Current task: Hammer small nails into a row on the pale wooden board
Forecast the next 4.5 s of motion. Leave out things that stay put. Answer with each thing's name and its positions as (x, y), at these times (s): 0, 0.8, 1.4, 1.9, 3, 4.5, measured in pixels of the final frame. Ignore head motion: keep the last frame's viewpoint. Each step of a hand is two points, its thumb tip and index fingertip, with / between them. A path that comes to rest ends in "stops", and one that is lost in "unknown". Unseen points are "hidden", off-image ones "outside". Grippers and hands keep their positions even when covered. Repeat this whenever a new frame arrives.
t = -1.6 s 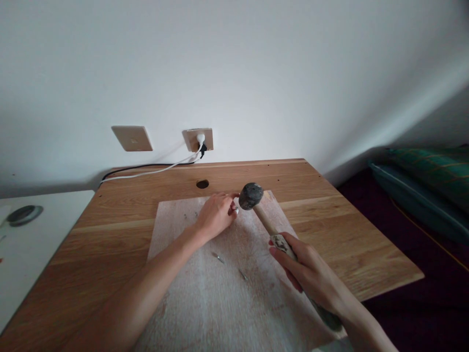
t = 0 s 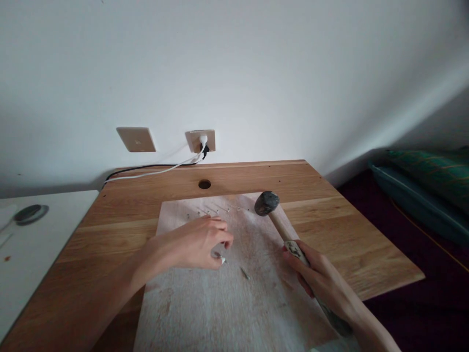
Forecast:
dark-headed hammer with wooden handle: (288, 241) (291, 240) (298, 236) (295, 237) (294, 236) (280, 236)
small metal nail: (221, 258) (221, 260) (237, 221) (247, 207) (251, 208) (247, 201)
left hand: (220, 255)/(226, 253) (219, 257)/(220, 262) (232, 223)/(239, 226) (245, 207)/(250, 211) (249, 209)/(253, 213) (242, 208)/(252, 196)
right hand: (283, 251)/(290, 266) (287, 250)/(295, 267) (291, 246)/(295, 260) (291, 246)/(300, 264) (291, 246)/(296, 261) (276, 247)/(283, 261)

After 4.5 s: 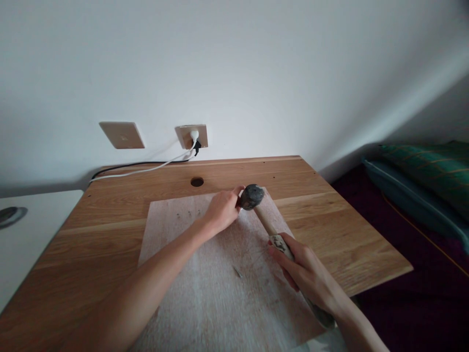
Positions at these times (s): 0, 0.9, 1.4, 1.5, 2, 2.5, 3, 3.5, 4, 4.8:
dark-headed hammer with wooden handle: (273, 234) (288, 236) (290, 236) (290, 236) (290, 235) (290, 236) (290, 236) (290, 235) (289, 231) (285, 232)
small metal nail: (236, 272) (246, 224) (250, 204) (250, 202) (250, 203) (254, 203) (254, 201) (254, 201) stops
left hand: (235, 205)/(245, 193) (240, 284)/(244, 288) (250, 205)/(255, 207) (249, 202)/(254, 204) (247, 203)/(252, 207) (251, 204)/(253, 208) (249, 204)/(254, 203) (249, 204)/(255, 203) (248, 205)/(256, 194) (249, 204)/(255, 193)
right hand: (268, 246)/(275, 259) (284, 247)/(287, 258) (286, 246)/(289, 261) (286, 245)/(290, 260) (286, 246)/(288, 259) (286, 246)/(286, 258) (286, 245)/(286, 258) (286, 245)/(288, 259) (284, 241)/(286, 253) (280, 245)/(284, 255)

